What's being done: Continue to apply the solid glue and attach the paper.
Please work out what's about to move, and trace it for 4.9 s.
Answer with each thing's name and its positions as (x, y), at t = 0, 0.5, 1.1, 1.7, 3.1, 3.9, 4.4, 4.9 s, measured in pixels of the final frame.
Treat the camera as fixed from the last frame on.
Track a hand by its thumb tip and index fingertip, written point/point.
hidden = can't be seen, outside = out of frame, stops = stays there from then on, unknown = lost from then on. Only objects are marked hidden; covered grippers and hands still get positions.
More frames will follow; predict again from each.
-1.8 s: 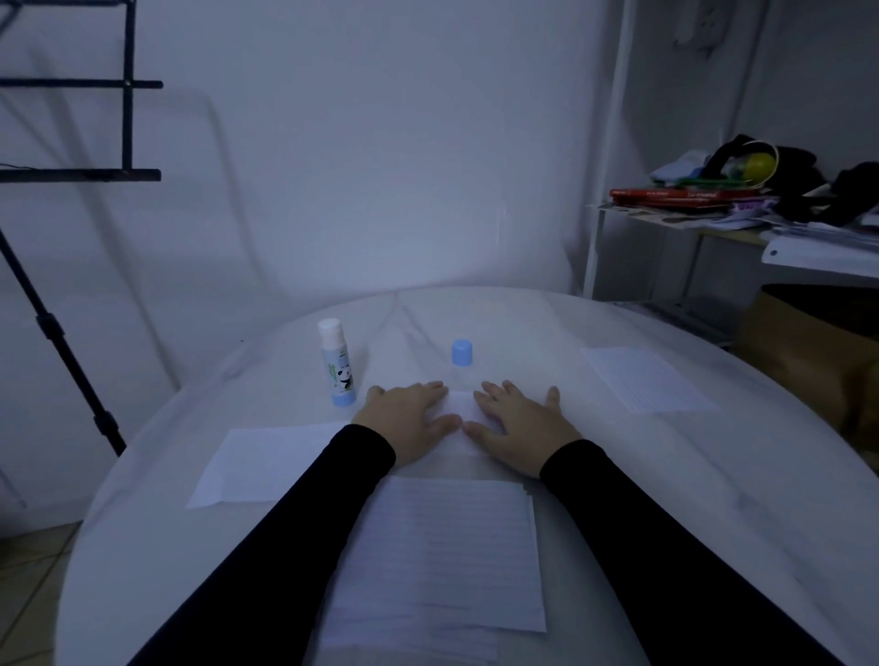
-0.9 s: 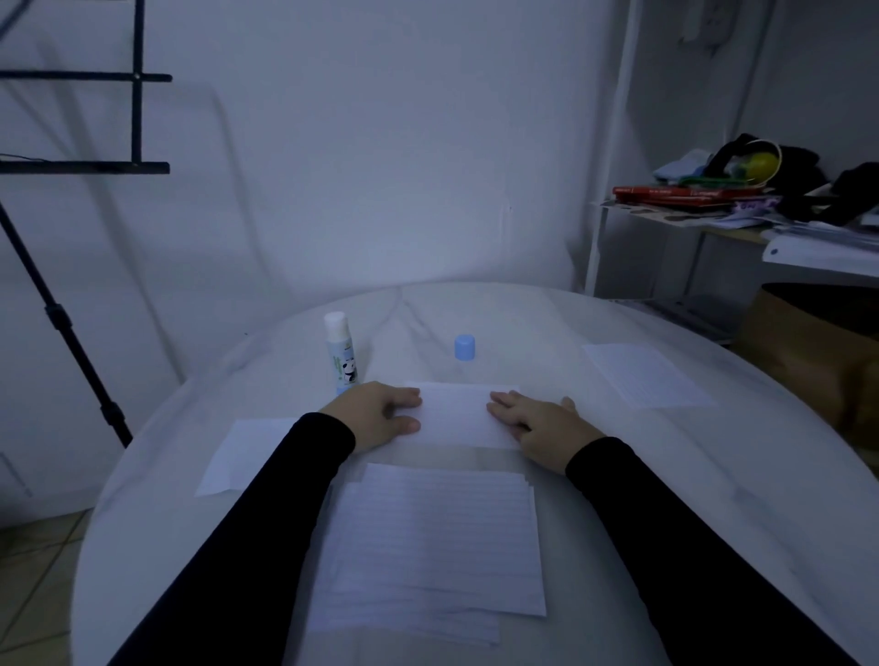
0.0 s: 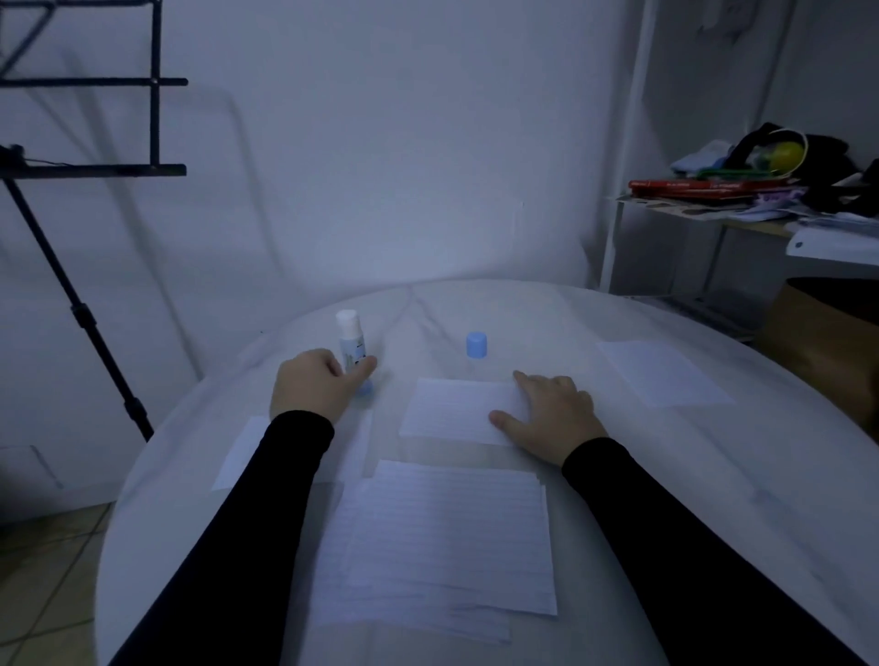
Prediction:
white and blue glue stick: (354, 352) (365, 347) (383, 342) stops
small lined paper sheet: (467, 411) (469, 406) (451, 428) (460, 426) (452, 393) (446, 503) (458, 508) (458, 508)
small white paper sheet: (253, 450) (253, 450) (253, 450) (253, 450) (253, 450) (253, 450) (323, 458) (323, 438)
left hand: (368, 358)/(334, 384) (377, 359)/(361, 353) (392, 353)/(366, 347) (446, 409)/(419, 404) (415, 350)/(416, 358) (405, 488)/(396, 449) (349, 411)/(328, 408) (353, 424)/(325, 411)
right hand: (493, 407)/(516, 367) (489, 411)/(508, 356) (476, 422)/(505, 389) (479, 420)/(522, 420) (517, 361)/(516, 376) (490, 467)/(486, 456) (439, 417)/(452, 410) (373, 352)/(406, 326)

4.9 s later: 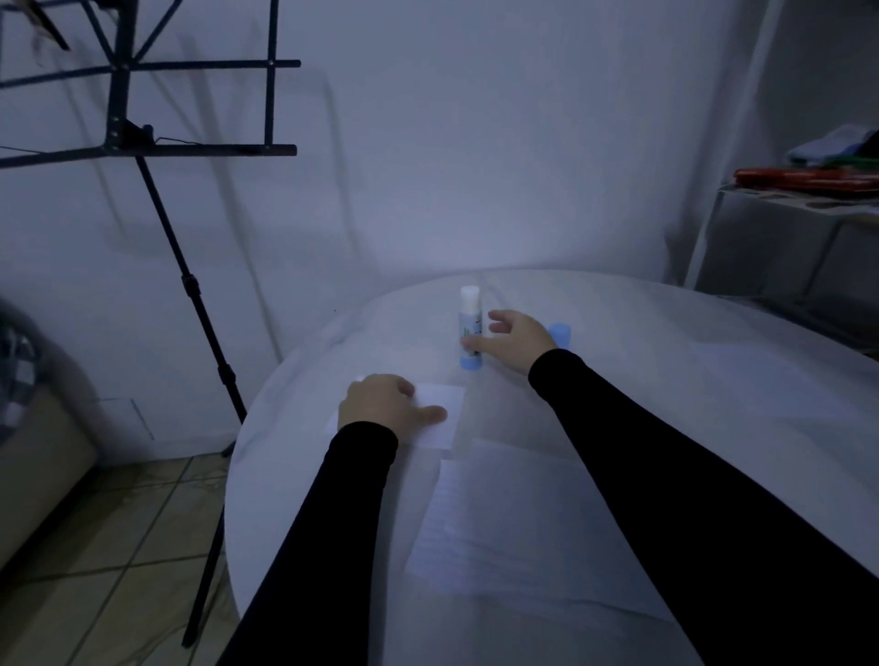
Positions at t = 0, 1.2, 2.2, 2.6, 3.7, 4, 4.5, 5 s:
white and blue glue stick: (471, 328) (630, 342) (500, 325) (556, 368) (560, 381) (522, 369) (546, 374) (512, 367)
small white paper sheet: (422, 417) (549, 410) (531, 408) (547, 421) (541, 417) (548, 405) (561, 405) (543, 403)
left hand: (441, 407)/(410, 391) (555, 389)/(517, 386) (478, 313)/(473, 314) (552, 343)/(545, 322) (559, 388)/(564, 352) (520, 371)/(524, 339) (547, 381)/(546, 348) (511, 372)/(519, 338)
right hand: (462, 338)/(491, 314) (609, 347)/(618, 336) (571, 421)/(572, 393) (571, 405)/(570, 388) (558, 413)/(572, 393) (560, 412)/(572, 392) (558, 418)/(569, 388) (557, 419)/(568, 390)

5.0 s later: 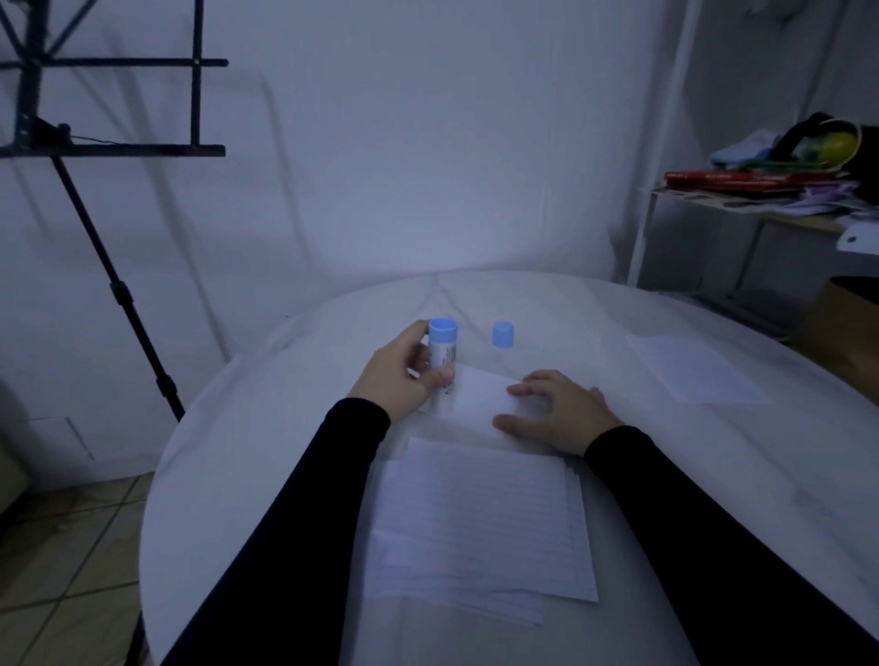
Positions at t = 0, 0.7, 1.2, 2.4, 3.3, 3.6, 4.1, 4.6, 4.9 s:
white and blue glue stick: (442, 364) (399, 354) (373, 308) (497, 343) (417, 331) (442, 306) (443, 339) (404, 334) (365, 308)
small white paper sheet: (474, 398) (470, 396) (452, 401) (472, 415) (451, 406) (466, 407) (463, 408) (451, 406) (453, 399)
left hand: (447, 370)/(452, 336) (411, 357)/(405, 325) (383, 312)/(358, 279) (502, 344)/(492, 300) (420, 330)/(409, 289) (450, 309)/(436, 273) (448, 339)/(442, 305) (408, 336)/(402, 295) (375, 307)/(345, 275)

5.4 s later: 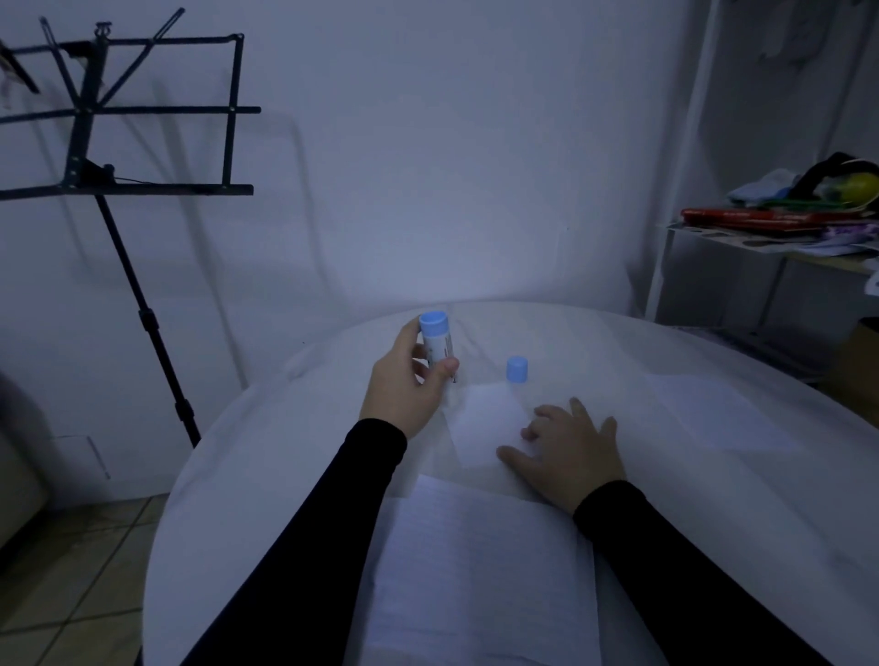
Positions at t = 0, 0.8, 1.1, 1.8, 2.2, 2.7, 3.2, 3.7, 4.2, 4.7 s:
white and blue glue stick: (441, 354) (518, 407) (517, 407) (494, 383) (487, 397) (447, 352) (510, 359) (515, 365) (472, 365) (428, 363)
small white paper sheet: (490, 423) (535, 419) (538, 414) (521, 424) (520, 423) (491, 436) (499, 442) (496, 447) (488, 440) (487, 440)
left hand: (451, 354)/(432, 318) (524, 409)/(520, 366) (521, 409)/(521, 365) (499, 388)/(492, 349) (492, 401)/(492, 360) (455, 348)/(440, 322) (521, 353)/(508, 328) (522, 360)/(511, 326) (478, 364)/(474, 334) (432, 361)/(417, 317)
right hand: (499, 444)/(519, 431) (536, 441)/(533, 423) (534, 443)/(534, 423) (534, 441)/(534, 423) (532, 442)/(534, 423) (515, 431)/(520, 414) (515, 437)/(521, 408) stops

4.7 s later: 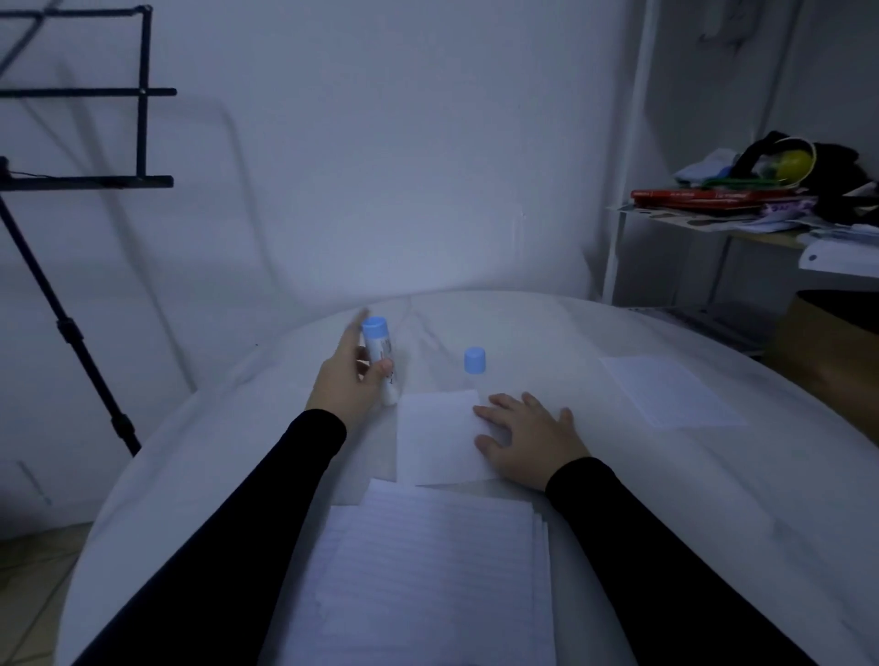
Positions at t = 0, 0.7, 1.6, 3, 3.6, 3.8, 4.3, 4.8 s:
white and blue glue stick: (382, 360) (364, 355) (367, 370) stops
small white paper sheet: (442, 437) (444, 436) (460, 419) (469, 458) (469, 458) (469, 458) hidden hidden
small lined paper sheet: (670, 391) (670, 391) (670, 391) (470, 400) (470, 403) (484, 415) (485, 425) (471, 427)
left hand: (384, 358)/(366, 312) (379, 362)/(366, 345) (367, 336)/(349, 350) (427, 372)/(419, 369) (444, 424)/(439, 414) (443, 427)/(436, 423) (454, 417)/(446, 398) (476, 435)/(473, 410)
right hand: (476, 432)/(474, 400) (476, 432)/(478, 398) (513, 399)/(531, 390) (508, 409)/(501, 385) (537, 404)/(540, 393) (547, 402)/(549, 391) (527, 413)/(540, 394) (472, 429)/(464, 398)

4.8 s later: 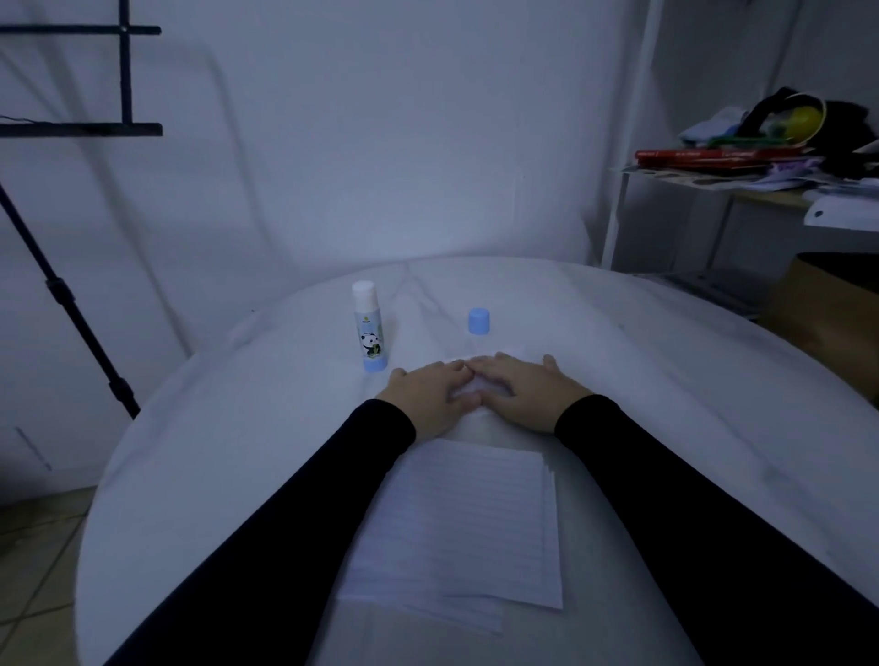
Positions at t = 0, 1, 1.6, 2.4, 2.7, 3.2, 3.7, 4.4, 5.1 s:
small lined paper sheet: (474, 384) (476, 382) (472, 383) (474, 386) (472, 386) (473, 385) (476, 366) (459, 361) (448, 499)
left hand: (479, 391)/(475, 369) (447, 398)/(441, 370) (449, 395)/(445, 372) (458, 396)/(431, 340) (458, 399)/(423, 369) (458, 401)/(428, 380) (446, 347)/(426, 334) (383, 316)/(373, 352) (384, 436)/(385, 440)
right hand: (475, 386)/(467, 357) (533, 378)/(531, 354) (495, 390)/(494, 364) (492, 390)/(531, 359) (491, 393)/(527, 360) (493, 391)/(526, 362) (516, 363)/(529, 330) (524, 339)/(540, 365) (474, 463)/(500, 424)

